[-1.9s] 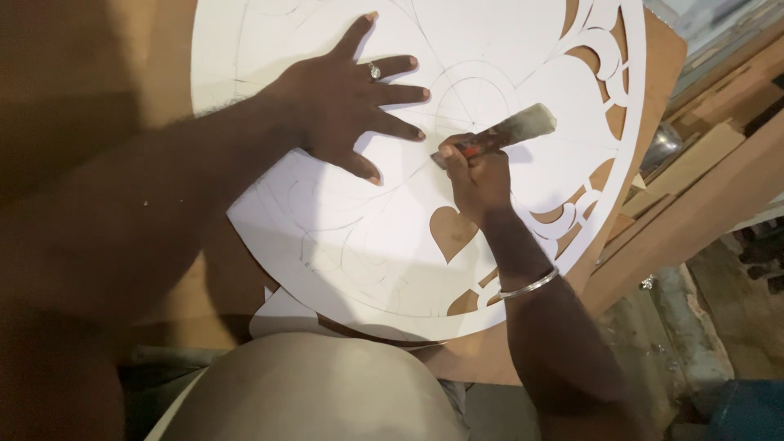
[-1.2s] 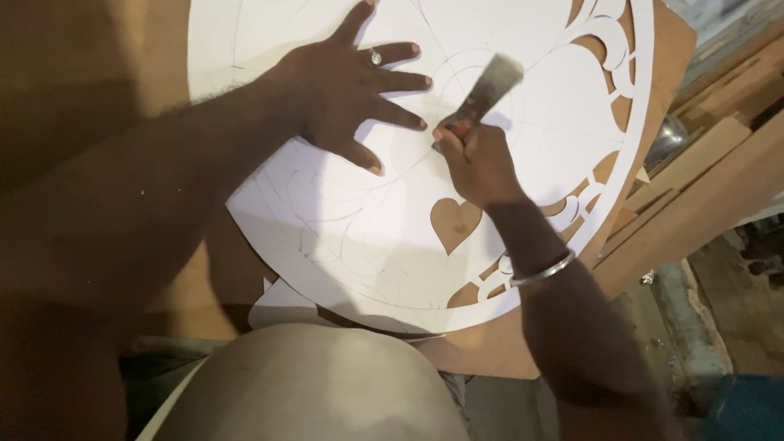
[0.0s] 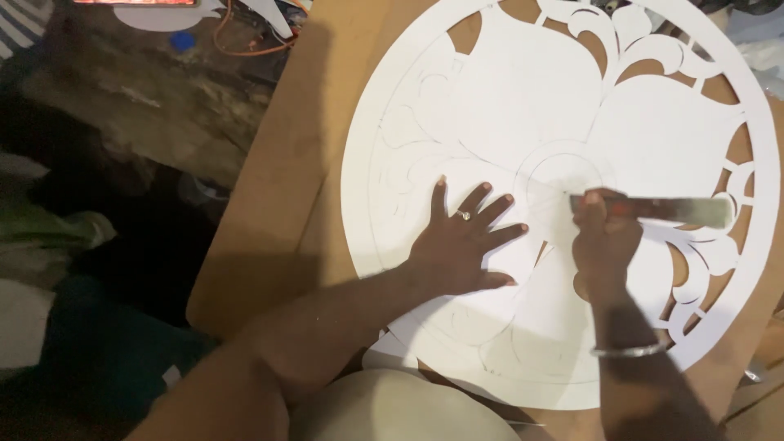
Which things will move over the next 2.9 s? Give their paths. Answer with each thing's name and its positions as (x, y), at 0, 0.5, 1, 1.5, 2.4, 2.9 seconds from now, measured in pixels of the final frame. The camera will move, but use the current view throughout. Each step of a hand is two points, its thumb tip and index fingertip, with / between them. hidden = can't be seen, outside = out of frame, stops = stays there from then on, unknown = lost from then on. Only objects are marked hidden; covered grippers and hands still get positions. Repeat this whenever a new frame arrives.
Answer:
flat metal cutting blade with red marking: (649, 208) (617, 283) (593, 284) (601, 296) (619, 315) (604, 313)
left hand: (508, 287)/(521, 227) (507, 288)/(520, 231) (512, 279)/(529, 238) (518, 278)/(518, 268) (506, 354)/(526, 329) (479, 336)/(501, 298)
right hand: (590, 198)/(582, 202) (571, 264)/(557, 267) (547, 262)/(536, 261) (548, 277)/(544, 270) (572, 290)/(564, 282) (554, 287)/(551, 280)

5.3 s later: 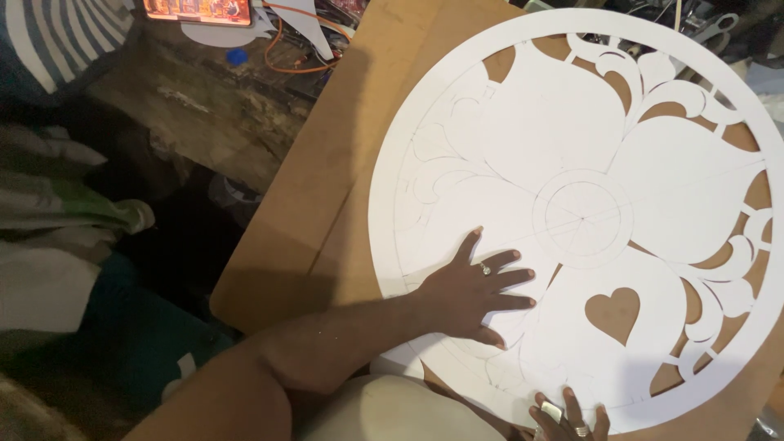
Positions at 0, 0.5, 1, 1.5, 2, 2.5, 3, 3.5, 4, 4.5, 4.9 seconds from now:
round white sheet with floral cutouts: (582, 218) (594, 179) (596, 180) (596, 182) (596, 182) (596, 182) (596, 182) (596, 182) (597, 183) (604, 168) (605, 145)
flat metal cutting blade with red marking: hidden (550, 396) (547, 402) (547, 402) (546, 403) (549, 403) (548, 402) (582, 420) (599, 423) outside outside
left hand: (500, 350)/(530, 302) (513, 312)/(543, 264) (512, 327)/(535, 281) (511, 332)/(535, 282) (511, 332)/(535, 282) (511, 332)/(535, 282) (511, 333)/(534, 282) (512, 332)/(534, 282) (512, 337)/(536, 284) (510, 336)/(542, 272) (516, 314)/(548, 250)

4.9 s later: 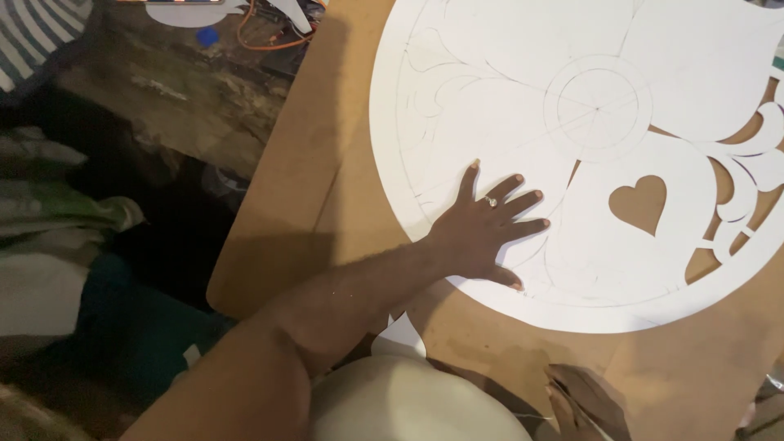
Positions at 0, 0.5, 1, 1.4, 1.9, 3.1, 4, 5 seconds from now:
round white sheet with floral cutouts: (597, 108) (602, 111) (600, 109) (600, 109) (597, 111) (592, 149) stops
flat metal cutting blade with red marking: (588, 416) (583, 410) (624, 401) (624, 390) (650, 347) (665, 337) (646, 361) (619, 318)
left hand: (515, 293)/(544, 224) (516, 293)/(545, 225) (516, 293)/(545, 224) (515, 292)/(544, 223) (518, 294)/(545, 225) (520, 300)/(537, 242) (493, 287)/(518, 236) (519, 302)/(536, 252)
right hand: (552, 388)/(555, 373) (548, 382)/(551, 374) (560, 371)/(561, 364) (561, 363)/(560, 360) (588, 323)/(583, 319) (606, 307)/(601, 304) (589, 330)/(588, 324) (568, 297)/(562, 296)

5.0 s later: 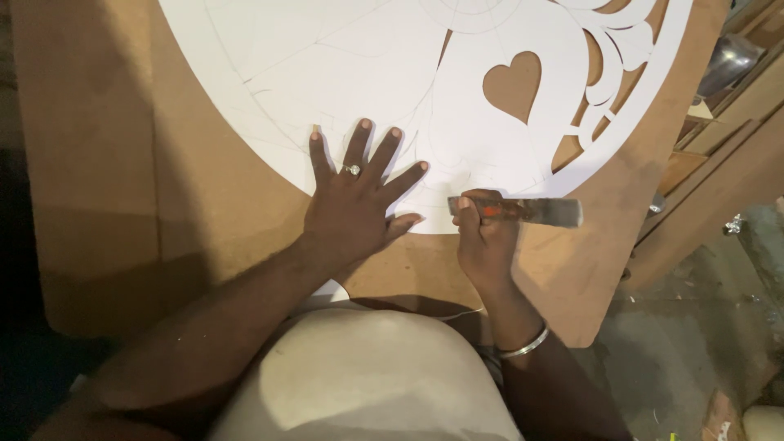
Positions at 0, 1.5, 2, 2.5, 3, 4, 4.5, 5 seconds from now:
round white sheet with floral cutouts: (463, 20) (463, 20) (463, 20) (463, 20) (463, 20) (463, 20) (463, 20) (521, 16)
flat metal cutting blade with red marking: (514, 209) (507, 193) (503, 195) (504, 209) (525, 207) (515, 188) (511, 193) (533, 224)
left hand: (418, 224)/(423, 164) (420, 230)/(423, 163) (420, 230)/(421, 163) (420, 230)/(422, 163) (421, 229)/(423, 161) (420, 227)/(421, 160) (419, 231)/(421, 162) (395, 219)/(427, 151)
right hand: (465, 201)/(459, 201) (462, 193)/(456, 197) (458, 199)/(453, 203) (457, 206)/(456, 206) (476, 198)/(469, 200) (469, 195)/(462, 199) (466, 201)/(464, 204) (476, 215)/(475, 207)

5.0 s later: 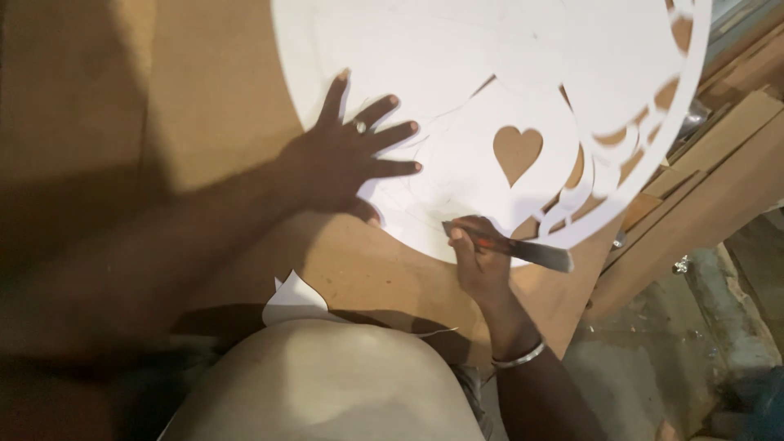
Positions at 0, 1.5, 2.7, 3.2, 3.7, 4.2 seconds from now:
round white sheet with floral cutouts: (521, 51) (558, 68) (546, 66) stops
flat metal cutting blade with red marking: (508, 246) (503, 142) (495, 133) (490, 136) (487, 139) (485, 142)
left hand: (379, 224)/(418, 162) (406, 200)/(400, 124) (403, 207)/(399, 127) stops
right hand: (456, 232)/(456, 224) (445, 138)/(439, 146) (437, 142)/(433, 149) (433, 145)/(428, 153) (433, 148)/(427, 154) (431, 152)/(428, 159)

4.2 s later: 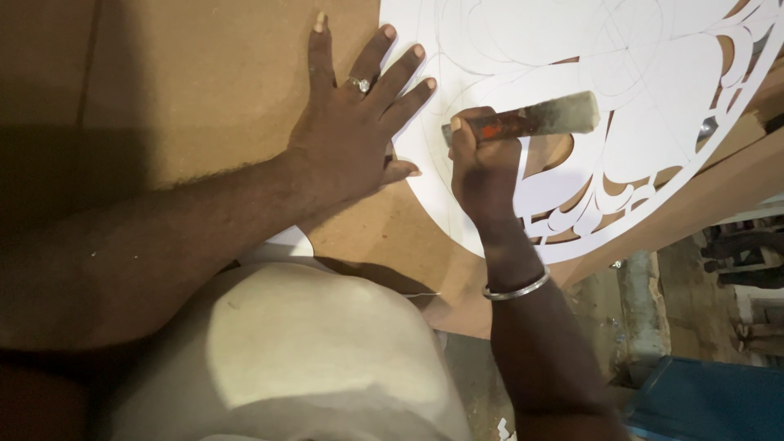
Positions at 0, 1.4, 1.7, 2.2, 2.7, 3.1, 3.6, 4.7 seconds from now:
round white sheet with floral cutouts: (615, 51) (615, 51) (615, 51) (615, 51) (615, 51) (602, 105) (599, 142) (588, 138)
flat metal cutting blade with red marking: (521, 123) (535, 128) (532, 123) (532, 109) (512, 109) (505, 198) (537, 107) (535, 64)
left hand: (414, 174)/(429, 83) (413, 173)/(429, 83) (414, 174)/(430, 83) (414, 173)/(430, 81) (412, 173)/(429, 82) (406, 155)/(448, 61) (408, 156)/(431, 73) (403, 158)/(424, 75)
right hand: (459, 121)/(452, 128) (469, 120)/(460, 123) (470, 112)/(461, 116) (467, 111)/(457, 119) (453, 132)/(450, 139) (452, 172)/(450, 165) (472, 94)/(464, 98) (463, 72)/(453, 83)

